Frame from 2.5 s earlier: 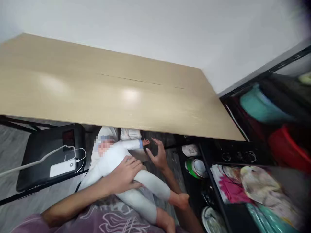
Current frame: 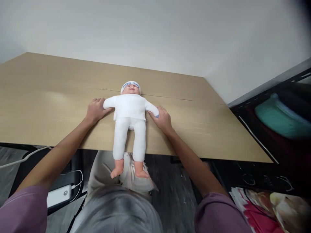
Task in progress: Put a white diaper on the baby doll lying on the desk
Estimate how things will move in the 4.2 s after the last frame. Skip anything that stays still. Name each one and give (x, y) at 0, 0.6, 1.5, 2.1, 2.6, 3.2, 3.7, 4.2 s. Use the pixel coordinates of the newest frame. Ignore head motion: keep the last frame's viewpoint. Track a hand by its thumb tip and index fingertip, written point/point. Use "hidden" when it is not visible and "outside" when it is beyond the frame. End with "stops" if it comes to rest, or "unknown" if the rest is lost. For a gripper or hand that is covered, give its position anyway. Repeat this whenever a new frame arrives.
baby doll in white outfit: (130, 116) (131, 89) stops
white diaper: (135, 177) (135, 177) (135, 177) (135, 177) (134, 174) (132, 186) (128, 169) (130, 167)
left hand: (112, 108)/(105, 105) (117, 86)/(109, 84) (108, 95)/(98, 85) (116, 178)/(121, 176) unknown
right hand: (149, 110)/(153, 109) (146, 89)/(152, 86) (147, 101)/(155, 92) (153, 168)/(153, 162) (140, 169)/(140, 168) (144, 206)/(146, 195) (132, 173)/(137, 165) (119, 148)/(122, 133)

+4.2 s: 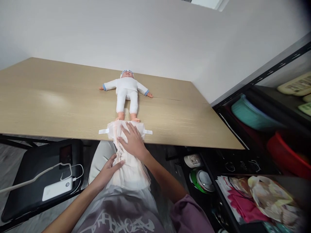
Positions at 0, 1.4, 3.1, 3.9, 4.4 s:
baby doll in white outfit: (127, 89) (128, 88) (128, 88) (126, 89) (126, 98)
white diaper: (128, 154) (126, 144) (126, 110) stops
right hand: (118, 138)/(121, 126) (118, 131)/(121, 119) (137, 104)/(133, 98) (140, 107)/(134, 109) (136, 113)/(131, 109)

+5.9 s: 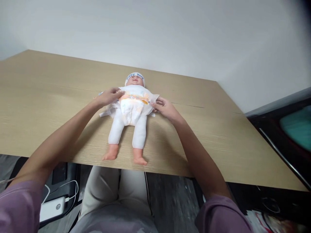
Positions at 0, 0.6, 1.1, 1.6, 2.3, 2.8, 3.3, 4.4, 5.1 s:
white diaper: (132, 109) (131, 115) (132, 114) (131, 114) (132, 111) (128, 111) stops
left hand: (124, 93)/(121, 97) (149, 110)/(146, 104) (146, 113)/(147, 104) (145, 112)/(147, 101) (133, 96)/(134, 91) (114, 107)/(110, 108) (108, 115)/(102, 115) (125, 98)/(121, 100) (125, 111)/(124, 115)
right hand: (148, 103)/(149, 102) (151, 113)/(155, 114) (154, 109)/(158, 115) (141, 99)/(144, 105) (147, 112)/(140, 103) (133, 102)/(132, 95) (119, 98)/(115, 95) (127, 101)/(122, 92) (135, 126)/(130, 124)

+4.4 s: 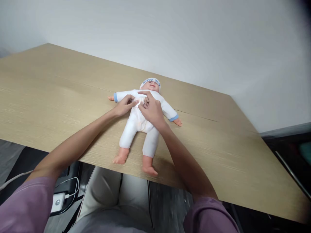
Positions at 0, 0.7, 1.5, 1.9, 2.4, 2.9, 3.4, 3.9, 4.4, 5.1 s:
white diaper: (142, 118) (145, 116) (144, 112) stops
left hand: (140, 102)/(134, 103) (143, 116)/(139, 120) (142, 124)/(134, 123) (141, 124)/(135, 122) (139, 124)/(132, 113) (142, 120)/(139, 119) (141, 119)/(139, 117) (143, 119)/(141, 119) (140, 120)/(138, 116) (128, 103)/(124, 90)
right hand: (142, 105)/(138, 95) (150, 133)/(146, 130) (146, 125)/(146, 127) (145, 128)/(146, 127) (149, 125)/(156, 123) (148, 125)/(149, 126) (148, 124)/(151, 128) (148, 123)/(147, 125) (150, 125)/(152, 126) (162, 110)/(167, 102)

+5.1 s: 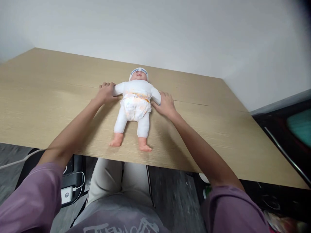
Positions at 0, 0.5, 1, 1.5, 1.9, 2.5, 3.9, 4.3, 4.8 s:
baby doll in white outfit: (137, 98) (149, 122) (130, 224) (130, 217) (131, 223) (131, 223) (122, 213) stops
white diaper: (136, 107) (155, 135) outside (144, 225) (147, 229) outside outside outside (149, 199)
left hand: (119, 98)/(115, 86) (122, 122)/(113, 115) outside/(98, 226) outside/(105, 207) (143, 226)/(147, 216) outside (159, 227)/(162, 212) outside outside/(159, 230)
right hand: (153, 101)/(158, 92) (164, 104)/(162, 97) (147, 191)/(136, 176) (148, 197)/(145, 197) (148, 188)/(146, 188) (142, 207)/(141, 208) outside/(167, 232) unknown

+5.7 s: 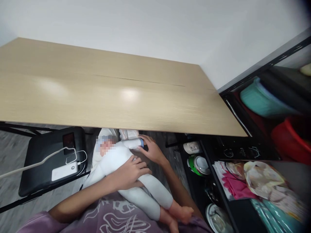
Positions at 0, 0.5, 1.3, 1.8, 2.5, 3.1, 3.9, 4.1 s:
baby doll in white outfit: (120, 165) (123, 166) (128, 158) (130, 129) (127, 92) (128, 77) stops
left hand: (146, 185)/(151, 174) (107, 166)/(105, 158) (103, 155)/(97, 144) (109, 117)/(102, 112) (112, 85)/(107, 82) (114, 73)/(107, 68) (105, 77)/(100, 69) (103, 79)/(100, 71)
right hand: (140, 146)/(140, 136) (125, 147)/(127, 142) (149, 134)/(151, 128) (150, 117)/(152, 115) (143, 87)/(146, 88) (142, 75)/(146, 74) (147, 83)/(153, 75) (147, 87)/(151, 78)

